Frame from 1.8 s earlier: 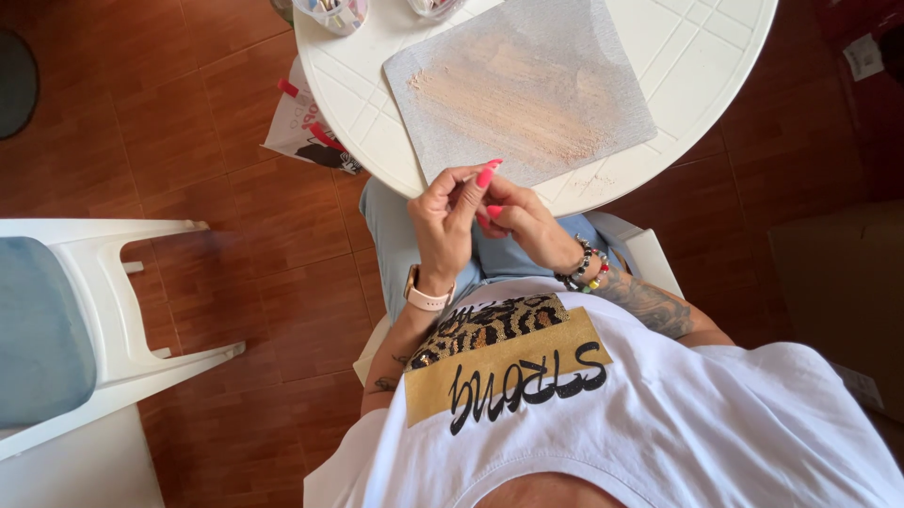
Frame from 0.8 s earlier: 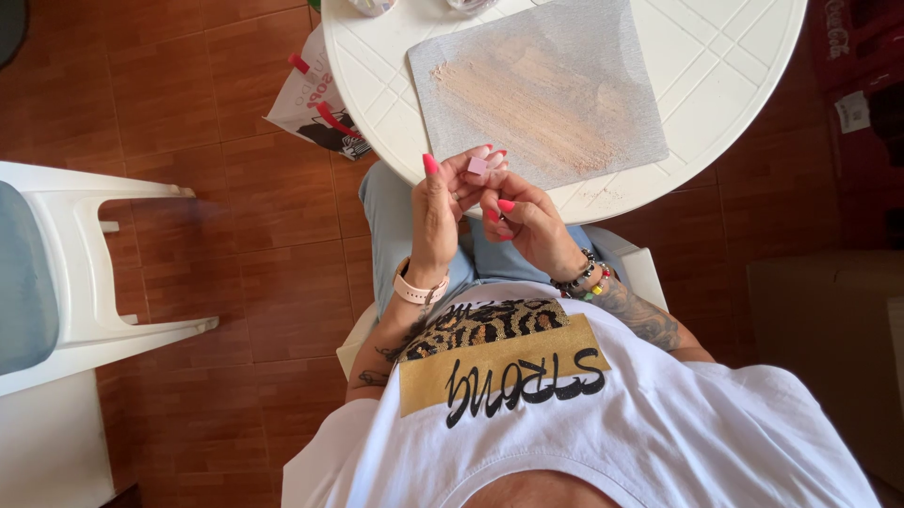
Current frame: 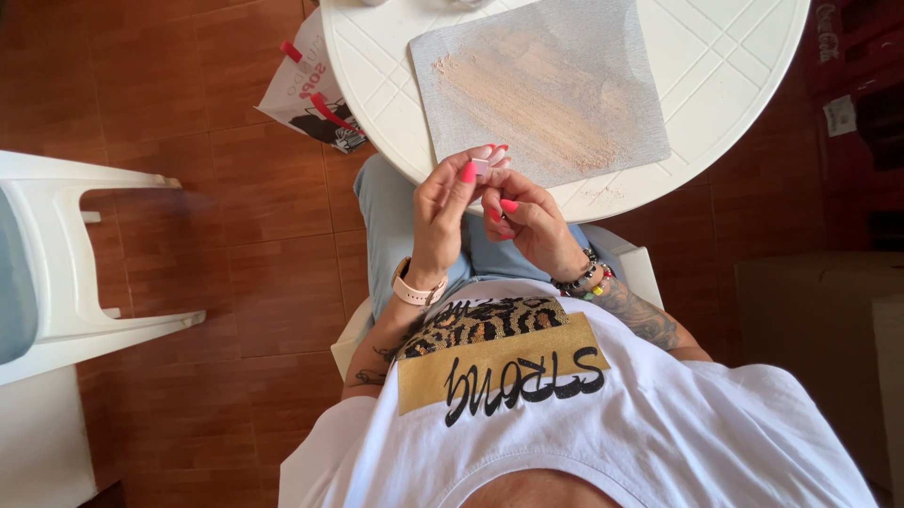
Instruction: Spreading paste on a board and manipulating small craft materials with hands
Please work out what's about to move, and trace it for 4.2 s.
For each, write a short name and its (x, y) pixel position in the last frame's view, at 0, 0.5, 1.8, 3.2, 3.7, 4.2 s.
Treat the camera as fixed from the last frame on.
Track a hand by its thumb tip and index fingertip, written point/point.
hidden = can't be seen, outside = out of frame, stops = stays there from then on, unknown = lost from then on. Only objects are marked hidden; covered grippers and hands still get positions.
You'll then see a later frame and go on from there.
small pink square tile: (480, 168) (488, 177) (486, 189) hidden hidden hidden
left hand: (467, 164)/(492, 148) (494, 178)/(487, 169) (484, 206)/(478, 183) (486, 187)/(496, 182) stops
right hand: (505, 208)/(477, 182) (498, 178)/(487, 204) (497, 181)/(494, 205) (538, 155)/(552, 158) (481, 118)/(491, 117) (463, 93)/(472, 95)

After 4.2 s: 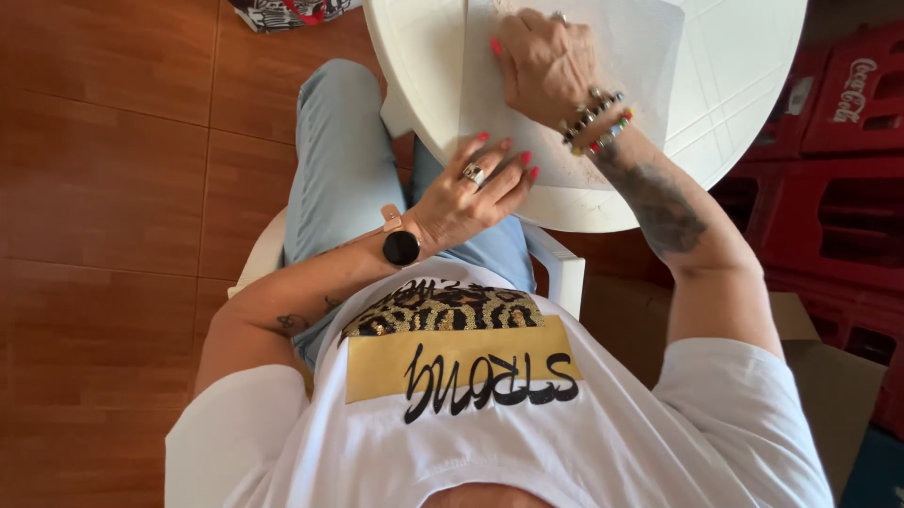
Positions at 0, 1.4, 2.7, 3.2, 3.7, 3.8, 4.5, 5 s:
small pink square tile: hidden hidden (550, 58) (571, 71) (575, 71) (575, 70) (576, 104) (561, 124)
left hand: (526, 176)/(530, 169) (579, 120)/(570, 119) (541, 60)/(556, 56) (569, 69)/(583, 67) (568, 70)/(581, 68) (570, 70)/(583, 68) (585, 101)/(592, 102) (557, 126)/(587, 104)
right hand: (506, 52)/(512, 58) (551, 165)/(539, 161) (552, 134)/(586, 65) (545, 144)/(583, 70) (558, 141)/(582, 80) (558, 142)/(583, 80) (565, 117)/(536, 120) (565, 130)/(539, 142)

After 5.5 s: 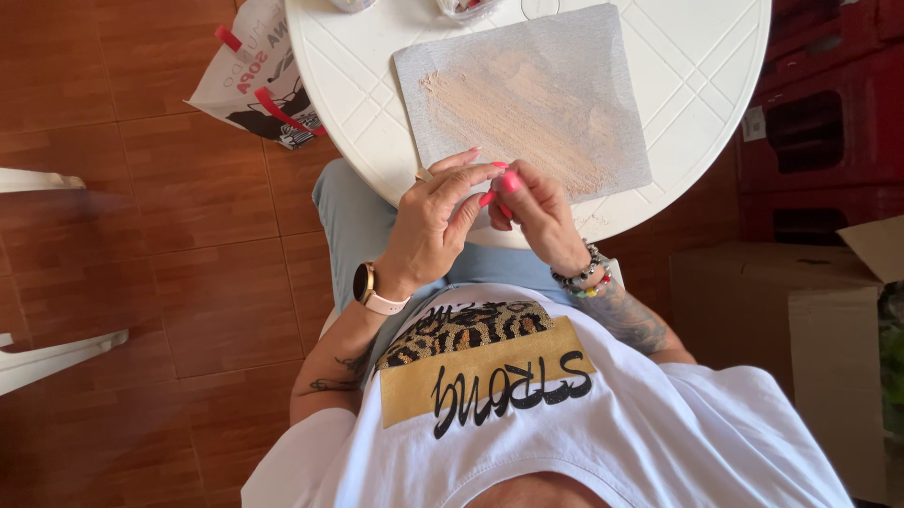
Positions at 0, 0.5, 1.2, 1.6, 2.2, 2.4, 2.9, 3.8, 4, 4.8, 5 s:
small pink square tile: (499, 174) hidden hidden hidden (512, 202) (508, 200) (502, 193) (507, 204) (503, 203) hidden hidden
left hand: (488, 193)/(502, 167) (487, 230)/(492, 210) (475, 223)/(483, 217) (471, 222)/(487, 217) (507, 239)/(515, 185) (511, 230)/(518, 183) (508, 219)/(510, 170) (508, 224)/(515, 197) (500, 227)/(501, 196) (508, 247)/(497, 214) (505, 243)/(497, 213)
right hand: (516, 177)/(493, 196) (537, 182)/(542, 188) (528, 186)/(539, 194) (475, 132)/(484, 146) (518, 210)/(496, 221) (511, 205)/(492, 220) (508, 195)/(490, 218) (513, 199)/(499, 223) (505, 204)/(499, 210) (494, 139)/(502, 152) (558, 190)/(567, 192)

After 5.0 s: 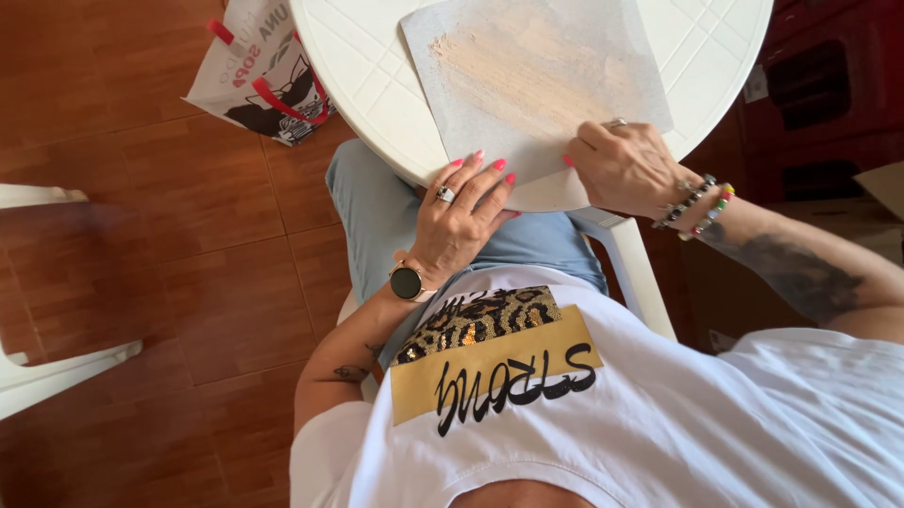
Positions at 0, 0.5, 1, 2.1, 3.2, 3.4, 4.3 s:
left hand: (522, 204)/(512, 175) (526, 204)/(514, 176) (533, 198)/(516, 141) (524, 187)/(524, 157) (518, 205)/(504, 176) stops
right hand: (569, 151)/(578, 152) (470, 91)/(474, 98) (534, 178)/(525, 184) (536, 161)/(517, 180) (475, 87)/(481, 97) (523, 136)/(541, 141) (557, 152)/(567, 153)

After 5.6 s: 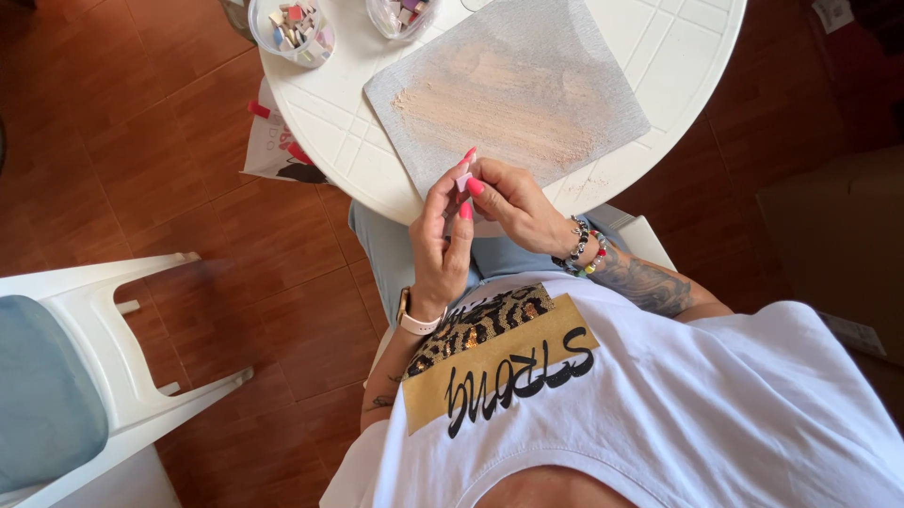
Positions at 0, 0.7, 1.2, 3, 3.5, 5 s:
left hand: (462, 207)/(464, 164) (458, 214)/(455, 189) (450, 219)/(436, 196) (481, 241)/(471, 214) (479, 241)/(470, 215) (467, 222)/(464, 180)
right hand: (470, 185)/(465, 203) (474, 185)/(470, 204) (453, 198)/(463, 210) (519, 176)/(528, 174) (472, 158)/(481, 156) (475, 215)/(475, 225)

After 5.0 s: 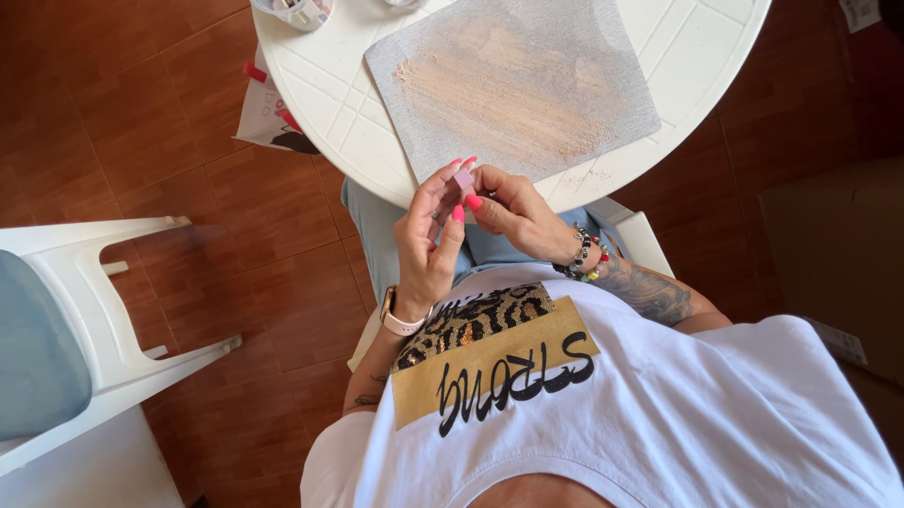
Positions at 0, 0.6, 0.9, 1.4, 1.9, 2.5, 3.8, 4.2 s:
small pink square tile: (463, 179) (458, 181) (458, 181) (458, 180) (373, 102) hidden hidden hidden
left hand: (460, 208)/(459, 164) (442, 186)/(455, 178) (441, 187)/(456, 179) (446, 186)/(459, 182) (360, 115)/(369, 121) outside outside outside
right hand: (469, 200)/(468, 211) (465, 199)/(466, 209) (465, 198)/(467, 210) (460, 197)/(465, 211) (478, 202)/(475, 212) (525, 63)/(526, 78) outside outside

